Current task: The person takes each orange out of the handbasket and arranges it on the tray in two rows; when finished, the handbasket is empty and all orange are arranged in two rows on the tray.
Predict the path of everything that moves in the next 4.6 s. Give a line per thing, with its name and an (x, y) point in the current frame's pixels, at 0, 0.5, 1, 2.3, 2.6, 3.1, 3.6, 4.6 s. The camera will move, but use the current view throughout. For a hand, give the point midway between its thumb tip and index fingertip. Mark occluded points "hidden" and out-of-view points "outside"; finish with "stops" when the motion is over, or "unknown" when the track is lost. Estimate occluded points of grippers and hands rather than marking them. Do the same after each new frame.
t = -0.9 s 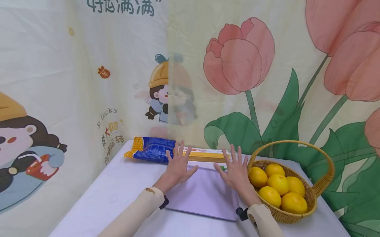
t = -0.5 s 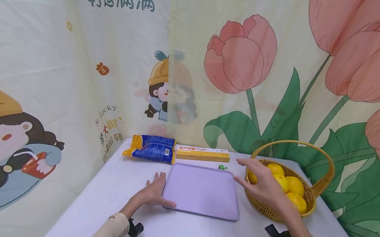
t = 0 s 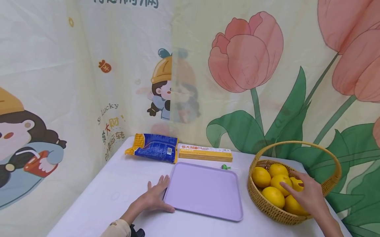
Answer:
orange: (281, 184) (281, 184) (285, 180) (188, 164) (187, 164) stops
right hand: (285, 178) (284, 180) (289, 175) (187, 161) (186, 161) (182, 161) (184, 160) (279, 161)

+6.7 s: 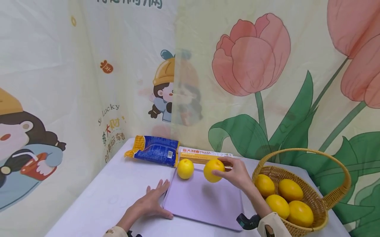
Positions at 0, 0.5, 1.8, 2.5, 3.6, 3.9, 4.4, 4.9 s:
orange: (264, 186) (264, 186) (264, 186) (264, 186) (265, 185) (265, 185) (274, 182) (239, 184)
right hand: (215, 166) (207, 168) (207, 170) (223, 172) (257, 181) (258, 180) (274, 174) (236, 175)

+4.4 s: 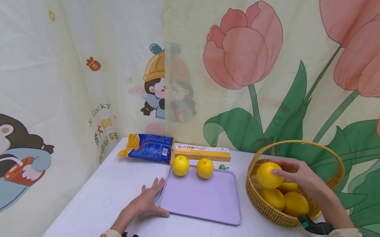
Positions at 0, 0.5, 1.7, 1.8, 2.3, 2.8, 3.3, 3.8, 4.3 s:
orange: (270, 175) (234, 178) (228, 171) stops
orange: (288, 185) (288, 185) (288, 185) (288, 185) (288, 185) (288, 185) (288, 185) (287, 183) (285, 176)
right hand: (270, 167) (232, 170) (228, 164) (228, 164) (228, 164) (232, 163) (280, 164) (282, 174) (281, 170)

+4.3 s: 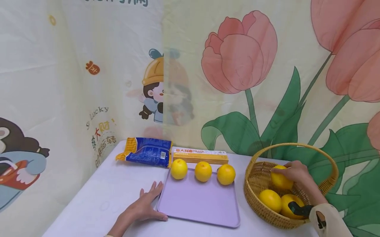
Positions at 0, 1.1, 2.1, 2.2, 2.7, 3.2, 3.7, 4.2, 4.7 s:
orange: (281, 178) (174, 191) stops
orange: (270, 201) (270, 201) (270, 201) (270, 201) (270, 201) (270, 201) (269, 197) (269, 192) (225, 188)
right hand: (278, 172) (171, 186) (170, 187) (170, 186) (219, 186) (264, 185) (262, 191) (263, 188) (222, 185)

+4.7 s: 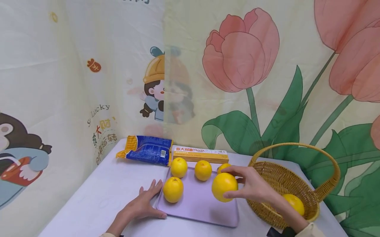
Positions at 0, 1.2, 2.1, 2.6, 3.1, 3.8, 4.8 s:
orange: (224, 187) (202, 195) stops
orange: (293, 205) (293, 205) (293, 205) (291, 205) (290, 205) (236, 196) (230, 197)
right hand: (221, 184) (198, 194) (246, 185) unknown

